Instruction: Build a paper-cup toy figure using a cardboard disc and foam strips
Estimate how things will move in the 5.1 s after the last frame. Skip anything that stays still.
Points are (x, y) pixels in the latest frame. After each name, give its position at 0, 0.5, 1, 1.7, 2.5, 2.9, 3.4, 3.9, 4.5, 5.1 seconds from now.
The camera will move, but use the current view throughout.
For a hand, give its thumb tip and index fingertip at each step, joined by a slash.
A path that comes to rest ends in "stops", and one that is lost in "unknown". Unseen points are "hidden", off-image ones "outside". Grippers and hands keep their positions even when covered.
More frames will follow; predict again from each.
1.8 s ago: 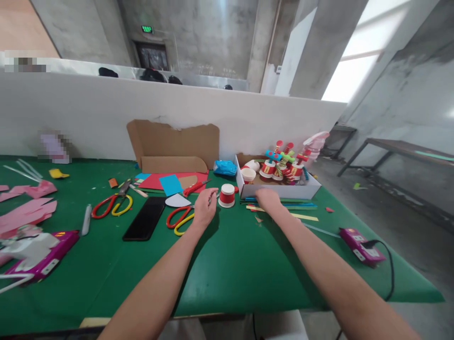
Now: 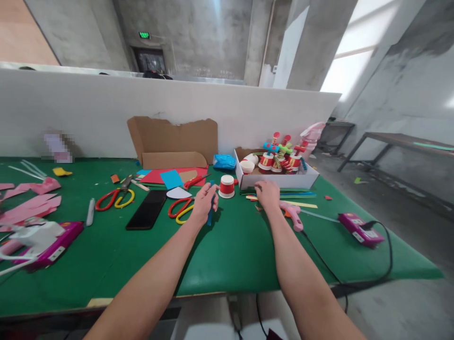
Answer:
blue foam strip: (211, 206) (212, 207) (213, 205) (211, 200) (206, 201) (207, 201) (208, 202) (209, 204) (215, 209) (218, 197)
green foam strip: hidden hidden (250, 184) (231, 184) (231, 216) (230, 209) (232, 207) (236, 204) (241, 193) (242, 192)
left hand: (218, 185)/(218, 190) (221, 186)/(220, 192) (221, 185)/(222, 191) (229, 191)/(221, 198) (223, 190)/(220, 194) (221, 189)/(217, 191) (224, 191)/(219, 192) (223, 190)/(217, 198) (230, 195)/(224, 205) (228, 196)/(221, 206)
right hand: (256, 187)/(254, 187) (254, 191)/(252, 193) (247, 179)/(243, 180) (242, 179)/(231, 181) (221, 194)/(216, 206) (222, 197)/(219, 202) (223, 197)/(224, 195) (230, 190)/(230, 193) (228, 191)/(230, 198) (226, 193)/(231, 198)

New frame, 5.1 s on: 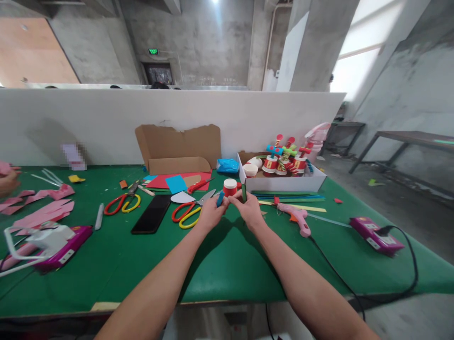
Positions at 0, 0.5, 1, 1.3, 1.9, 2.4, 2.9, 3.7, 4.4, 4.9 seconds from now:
blue foam strip: (220, 200) (214, 207) (217, 209) (216, 210) (217, 212) (222, 225) (226, 217) (221, 222) stops
green foam strip: (244, 195) (247, 203) (245, 195) (256, 191) (254, 199) (241, 204) (249, 194) (247, 195) stops
left hand: (230, 199)/(224, 210) (229, 194)/(222, 205) (233, 197)/(224, 208) (232, 195)/(225, 207) (235, 198)/(225, 208) (240, 217)/(232, 227) (232, 200)/(234, 207) (236, 199)/(230, 205) stops
right hand: (227, 196)/(233, 201) (232, 191)/(234, 198) (228, 199)/(227, 198) (239, 187)/(241, 195) (242, 184)/(244, 197) (225, 207)/(223, 207) (229, 198)/(234, 201) (231, 198)/(232, 200) (233, 200)/(232, 202) (230, 198)/(230, 202)

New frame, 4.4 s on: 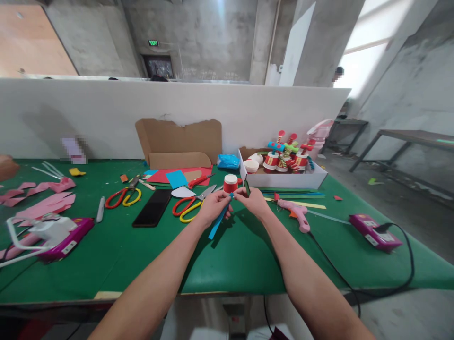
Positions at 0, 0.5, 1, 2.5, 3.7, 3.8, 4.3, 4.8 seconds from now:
blue foam strip: (221, 218) (219, 218) (229, 205) (218, 205) (220, 202) (222, 204) (220, 209) (218, 212)
green foam strip: (248, 190) (246, 190) (257, 185) (257, 185) (242, 218) stops
pink hot glue gun: (297, 211) (297, 211) (297, 211) (297, 211) (295, 211) (295, 208) (274, 189) (265, 190)
right hand: (234, 195)/(232, 197) (231, 193)/(230, 197) (242, 186)/(244, 190) (241, 188)/(244, 193) (297, 220)/(298, 218) (297, 216)/(297, 214) (271, 192)/(274, 197) unknown

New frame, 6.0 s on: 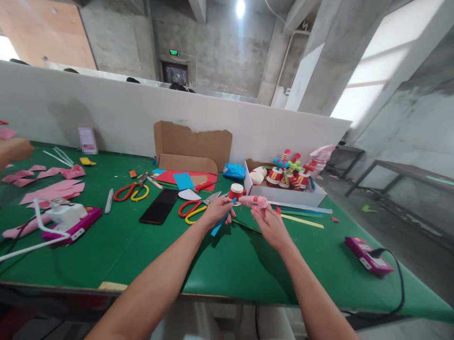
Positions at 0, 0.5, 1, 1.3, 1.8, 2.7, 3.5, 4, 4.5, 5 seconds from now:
blue foam strip: (223, 218) (223, 218) (223, 219) (223, 219) (222, 219) (223, 217) (213, 207) (215, 208) (220, 216) (220, 219)
green foam strip: (245, 226) (245, 226) (245, 226) (245, 226) (245, 226) (245, 226) (231, 219) (240, 207) (242, 202) (237, 201)
pink hot glue gun: (257, 203) (257, 203) (256, 204) (256, 204) (255, 203) (291, 223) (295, 228) stops
left hand: (237, 203)/(235, 207) (237, 203)/(236, 207) (237, 203)/(236, 207) (236, 203)/(236, 207) (236, 205)/(237, 207) (235, 200)/(236, 204) (220, 190)/(222, 193) (225, 191)/(225, 197) (232, 200)/(231, 202) (236, 201)/(233, 201)
right hand: (253, 210)/(251, 198) (253, 210)/(250, 199) (252, 210)/(250, 201) (252, 210)/(250, 201) (252, 210)/(249, 201) (290, 225)/(295, 237) (233, 222)/(234, 220) (237, 200)/(238, 203) stops

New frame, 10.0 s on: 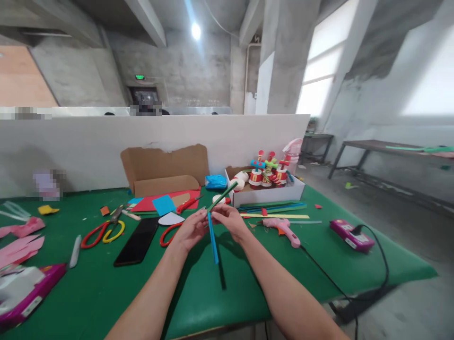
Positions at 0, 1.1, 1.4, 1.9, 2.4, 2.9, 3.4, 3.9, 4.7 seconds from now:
blue foam strip: (213, 236) (224, 234) (223, 236) (222, 235) (220, 236) (216, 229) (231, 204) (229, 202) (228, 200)
green foam strip: (223, 195) (230, 201) (229, 201) (230, 203) (228, 202) (222, 194) (206, 192) (210, 206) (210, 210)

